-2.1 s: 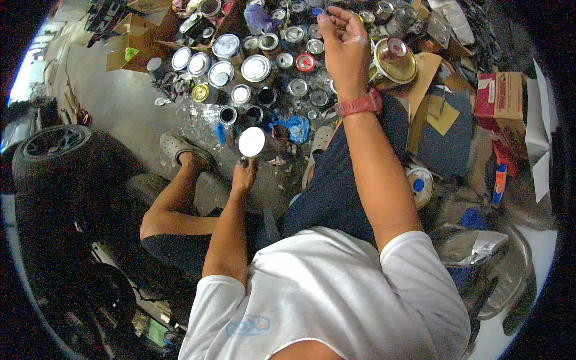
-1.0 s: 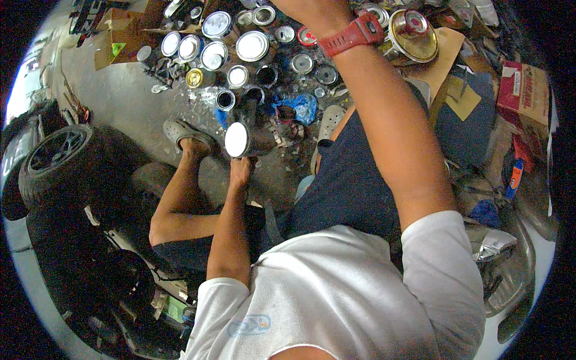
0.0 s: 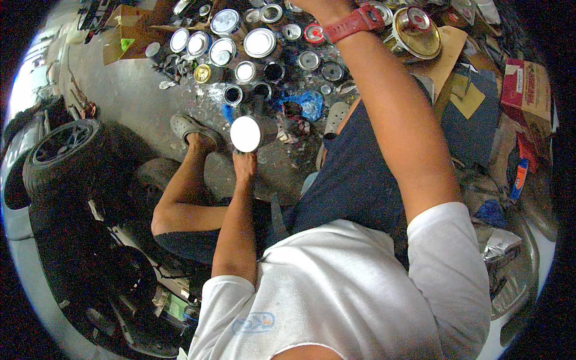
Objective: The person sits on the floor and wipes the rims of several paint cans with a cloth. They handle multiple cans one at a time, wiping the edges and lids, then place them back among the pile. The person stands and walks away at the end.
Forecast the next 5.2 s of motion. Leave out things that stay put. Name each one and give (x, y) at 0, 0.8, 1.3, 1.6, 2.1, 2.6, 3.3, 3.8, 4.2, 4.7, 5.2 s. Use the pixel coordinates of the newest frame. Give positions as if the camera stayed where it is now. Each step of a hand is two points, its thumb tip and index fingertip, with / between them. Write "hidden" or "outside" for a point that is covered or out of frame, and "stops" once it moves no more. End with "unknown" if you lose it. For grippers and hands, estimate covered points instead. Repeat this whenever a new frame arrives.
round white spray gun cup lid: (245, 134) (254, 134) (245, 134) (255, 134) (253, 132) (258, 131) (253, 135) (258, 134) (263, 129) (257, 130) (254, 131)

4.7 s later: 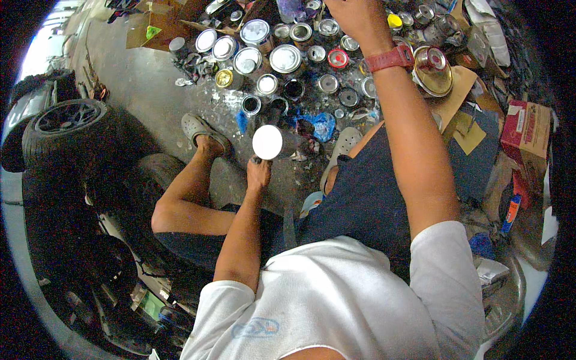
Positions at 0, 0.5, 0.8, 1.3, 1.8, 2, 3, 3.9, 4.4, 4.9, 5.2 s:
metal paint spray gun: (261, 158) (259, 159) (258, 162) (261, 162) (261, 163) (261, 163) (256, 162) (258, 163) (272, 155) (266, 158) (263, 162)
round white spray gun cup lid: (267, 142) (264, 143) (266, 147) (269, 147) (269, 147) (269, 149) (263, 147) (265, 147) (287, 147) (280, 147) (276, 151)
left hand: (266, 155)/(264, 160) (265, 156)/(262, 161) (265, 155)/(261, 158) (267, 158)/(262, 158) (269, 159)/(264, 160) (268, 159)/(260, 157) (259, 157)/(255, 156) (267, 157)/(263, 157) (275, 153)/(270, 146) (272, 159)/(268, 154) (267, 156)/(262, 155)

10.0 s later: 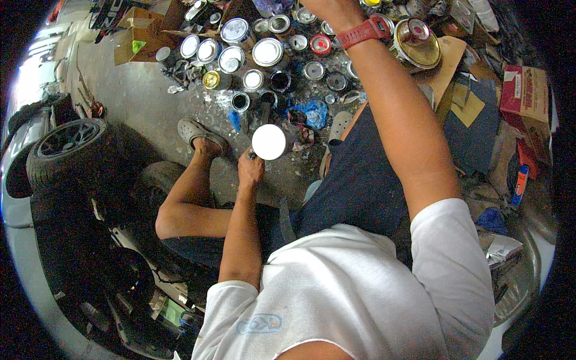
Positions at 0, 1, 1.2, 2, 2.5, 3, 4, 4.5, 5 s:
metal paint spray gun: (256, 155) (260, 159) (264, 156) (278, 141) (274, 129) (282, 128) (187, 129) (144, 132) (158, 130)
round white spray gun cup lid: (269, 142) (273, 147) (280, 147) (298, 131) (277, 126) outside (323, 74) stops
paint-stained stirring stick: hidden hidden hidden hidden (361, 57) (361, 57) (361, 57) (368, 72) outside
left hand: (261, 153)/(255, 149) (264, 153)/(260, 151) (266, 150)/(263, 149) (280, 136)/(269, 136) (279, 129)/(269, 133) (276, 131)/(271, 129) (181, 130)/(202, 124) (132, 137)/(155, 120) (149, 135)/(169, 117)
right hand: outside outside outside (258, 43)/(265, 28) (287, 142)/(271, 119) (297, 9)/outside (325, 86)/(331, 63) (374, 95)/(377, 89) outside

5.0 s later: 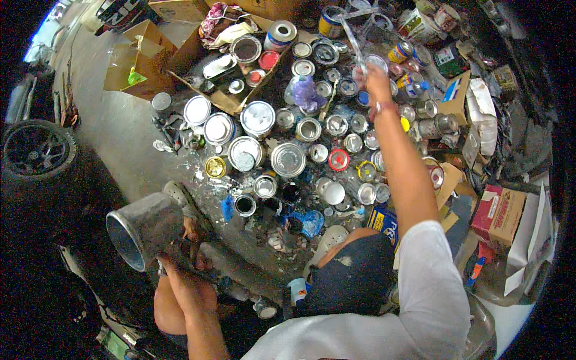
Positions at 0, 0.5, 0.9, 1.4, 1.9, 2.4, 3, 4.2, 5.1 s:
metal paint spray gun: (165, 245) (175, 241) (236, 175) (280, 132) (263, 142) (271, 193) (267, 189) (286, 199) (294, 192)
paint-stained stirring stick: (354, 43) (360, 17) stops
rectangular blue and yellow Prime tin: (383, 222) (383, 222) (383, 222) (383, 222) (389, 221) (410, 210) (402, 230) (403, 249) (403, 249)
white and blue cylindrical can: (392, 160) (392, 160) (392, 160) (392, 160) (392, 160) (392, 160) (392, 160) (439, 176) (349, 222)
left hand: (155, 251)/(178, 230) (176, 244)/(188, 232) (246, 220)/(224, 199) (276, 161)/(262, 136) (264, 179)/(242, 156) (273, 217)/(258, 199) (269, 213)/(254, 204) (289, 222)/(275, 208) (295, 218)/(278, 202)
right hand: (364, 71)/(360, 63) (367, 13)/(357, 15) (418, 212)/(424, 189) (404, 270)/(419, 261) (382, 248)/(412, 251) (403, 246)/(440, 238) (389, 248)/(417, 250) (438, 170)/(472, 153) (349, 230)/(357, 192)

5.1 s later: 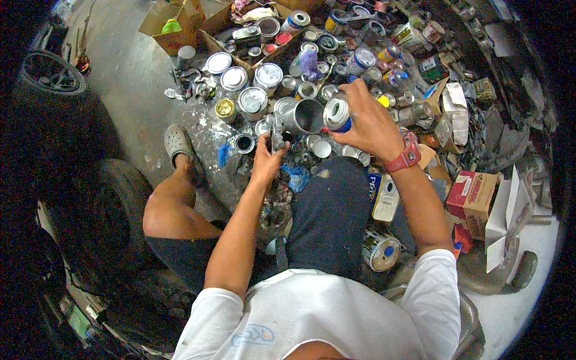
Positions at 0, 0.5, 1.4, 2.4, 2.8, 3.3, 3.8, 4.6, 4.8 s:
metal paint spray gun: (290, 124) (295, 126) (282, 123) (258, 127) (255, 126) (251, 139) (119, 112) (89, 122) (89, 122)
white and blue cylindrical can: (338, 114) (338, 119) (388, 115) (370, 128) (381, 131) (381, 131) hidden hidden hidden
left hand: (289, 144)/(274, 134) (292, 146)/(275, 134) (284, 141)/(272, 135) (259, 143)/(247, 133) (256, 136)/(257, 149) (252, 149)/(254, 161) (126, 125)/(140, 122) (100, 118)/(112, 119) (106, 119)/(118, 121)
right hand: (338, 130)/(344, 90) (340, 133)/(344, 100) (384, 110)/(407, 99) (365, 129)/(378, 114) (371, 204)/(384, 194) (372, 246)/(378, 241) (379, 104)/(382, 93) (236, 22)/(240, 13) (237, 25)/(243, 14)

